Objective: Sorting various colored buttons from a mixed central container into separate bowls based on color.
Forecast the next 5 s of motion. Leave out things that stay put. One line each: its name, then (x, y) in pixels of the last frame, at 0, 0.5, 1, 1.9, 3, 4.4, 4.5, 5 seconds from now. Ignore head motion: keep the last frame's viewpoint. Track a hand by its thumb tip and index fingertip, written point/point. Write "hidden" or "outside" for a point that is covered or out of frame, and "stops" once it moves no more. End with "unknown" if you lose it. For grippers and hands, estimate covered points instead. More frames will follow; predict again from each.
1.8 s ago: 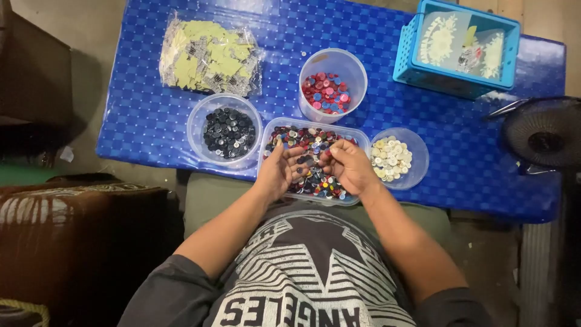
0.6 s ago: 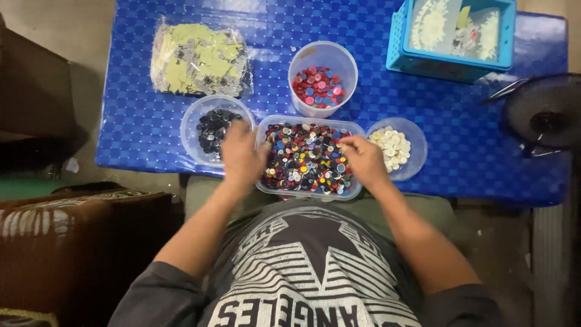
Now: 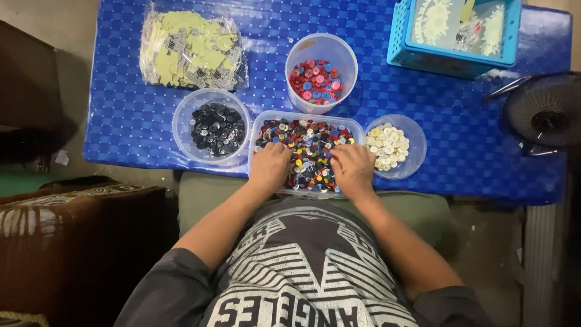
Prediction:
left hand: (288, 162)/(285, 160) (303, 171)/(308, 151) (295, 146)/(296, 145) (298, 157)/(300, 153) (280, 152)/(280, 146) (295, 162)/(292, 160) (295, 164)/(292, 159) (304, 169)/(301, 165)
right hand: (331, 159)/(332, 153) (330, 158)/(333, 152) (330, 160)/(333, 152) (316, 164)/(315, 156) (293, 144)/(298, 145) (316, 168)/(318, 164) (317, 171)/(318, 165) (308, 172)/(310, 165)

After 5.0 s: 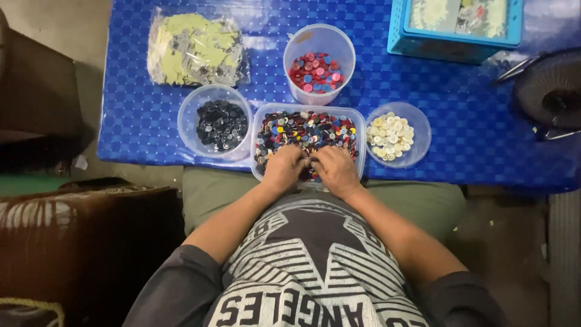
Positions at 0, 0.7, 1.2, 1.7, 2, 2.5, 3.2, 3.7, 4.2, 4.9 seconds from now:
left hand: (307, 162)/(304, 158) (309, 163)/(312, 153) (304, 155)/(306, 151) (301, 160)/(295, 155) (295, 151)/(293, 150) (295, 152)/(296, 149) (296, 150)/(293, 144) (297, 152)/(294, 146) (297, 152)/(296, 147) (288, 124)/(285, 123)
right hand: (310, 163)/(312, 157) (317, 159)/(317, 157) (323, 155)/(322, 150) (321, 159)/(320, 152) (327, 153)/(323, 146) (324, 153)/(323, 150) (317, 152)/(316, 150) (339, 90)/(332, 87) (275, 118)/(264, 100) (331, 144)/(332, 141)

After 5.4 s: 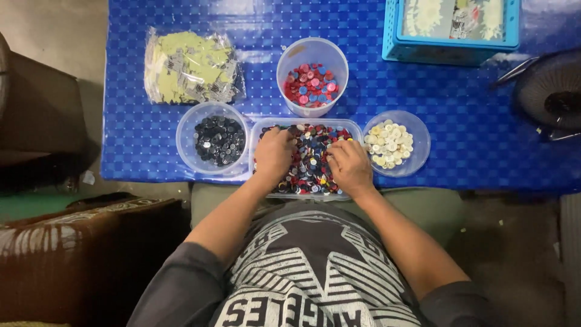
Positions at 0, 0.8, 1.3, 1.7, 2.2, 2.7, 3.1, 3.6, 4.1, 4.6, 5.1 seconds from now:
left hand: (290, 142)/(288, 141) (214, 161)/(211, 166) (227, 162)/(222, 179) (229, 162)/(225, 174) (234, 175)/(231, 181) (252, 188)/(245, 188) (280, 174)/(276, 164) (222, 138)/(220, 136) (245, 146)/(243, 138) (278, 158)/(276, 149) (279, 159)/(275, 149)
right hand: (328, 156)/(329, 153) (326, 155)/(327, 152) (325, 159)/(326, 156) (323, 182)/(326, 176) (325, 177)/(330, 168) (336, 157)/(339, 152) (340, 161)/(342, 156) (345, 153)/(343, 152) (336, 153)/(335, 147) (326, 150)/(325, 140) (301, 131)/(302, 132)

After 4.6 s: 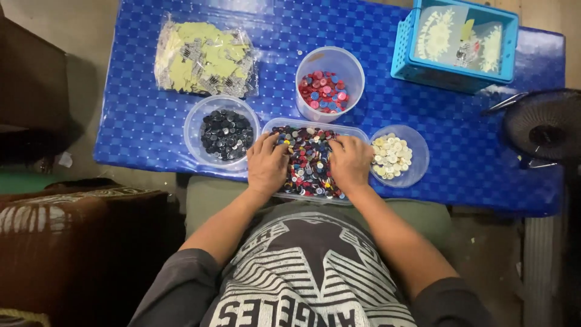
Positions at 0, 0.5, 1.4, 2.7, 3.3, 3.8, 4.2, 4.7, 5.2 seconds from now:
left hand: (286, 156)/(286, 147) (287, 157)/(285, 147) (286, 159)/(284, 149) (285, 157)/(284, 148) (287, 157)/(287, 149) (289, 158)/(290, 150) (297, 165)/(297, 161) (287, 156)/(287, 149) (300, 165)/(296, 159)
right hand: (332, 153)/(332, 144) (311, 133)/(311, 134) (315, 148)/(316, 142) (336, 157)/(338, 153) (351, 156)/(349, 154) (320, 160)/(323, 161) (399, 161)/(402, 150) (327, 162)/(332, 163) (408, 161)/(413, 157)

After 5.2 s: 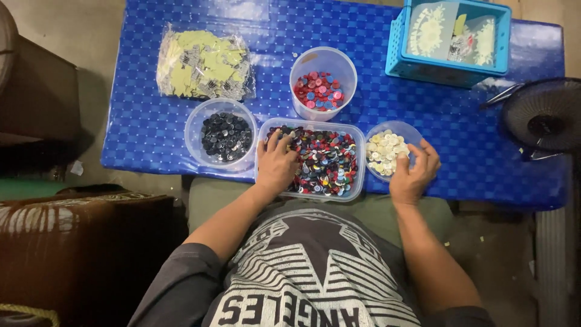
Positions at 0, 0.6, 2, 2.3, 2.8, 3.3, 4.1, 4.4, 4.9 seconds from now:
left hand: (297, 164)/(293, 158) (265, 143)/(265, 143) (285, 154)/(281, 155) (285, 173)/(283, 173) (295, 161)/(293, 157) (307, 156)/(304, 158) (281, 158)/(278, 147) (280, 158)/(278, 147) (282, 157)/(282, 150)
right hand: (403, 156)/(407, 152) (331, 158)/(331, 154) (315, 157)/(317, 158) (306, 134)/(303, 126) (335, 157)/(336, 155) (341, 155)/(342, 151) (337, 147)/(337, 144) (335, 149)/(340, 148) (337, 154)/(343, 154)

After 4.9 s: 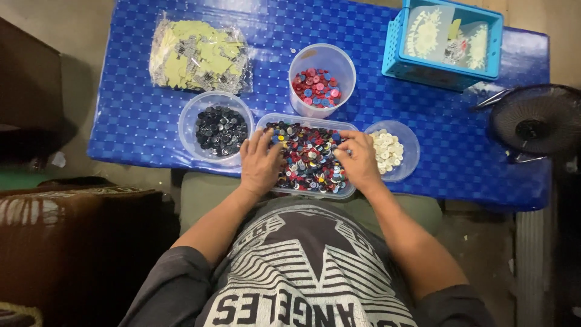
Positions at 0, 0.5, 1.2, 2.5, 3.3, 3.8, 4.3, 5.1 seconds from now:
left hand: (280, 153)/(281, 146) (285, 160)/(282, 160) (283, 151)/(283, 147) stops
right hand: (335, 152)/(340, 152) (324, 135)/(324, 131) (326, 147)/(332, 148) (394, 146)/(400, 143) (329, 130)/(329, 123) (312, 151)/(311, 150) (329, 155)/(332, 153) (365, 154)/(363, 148)

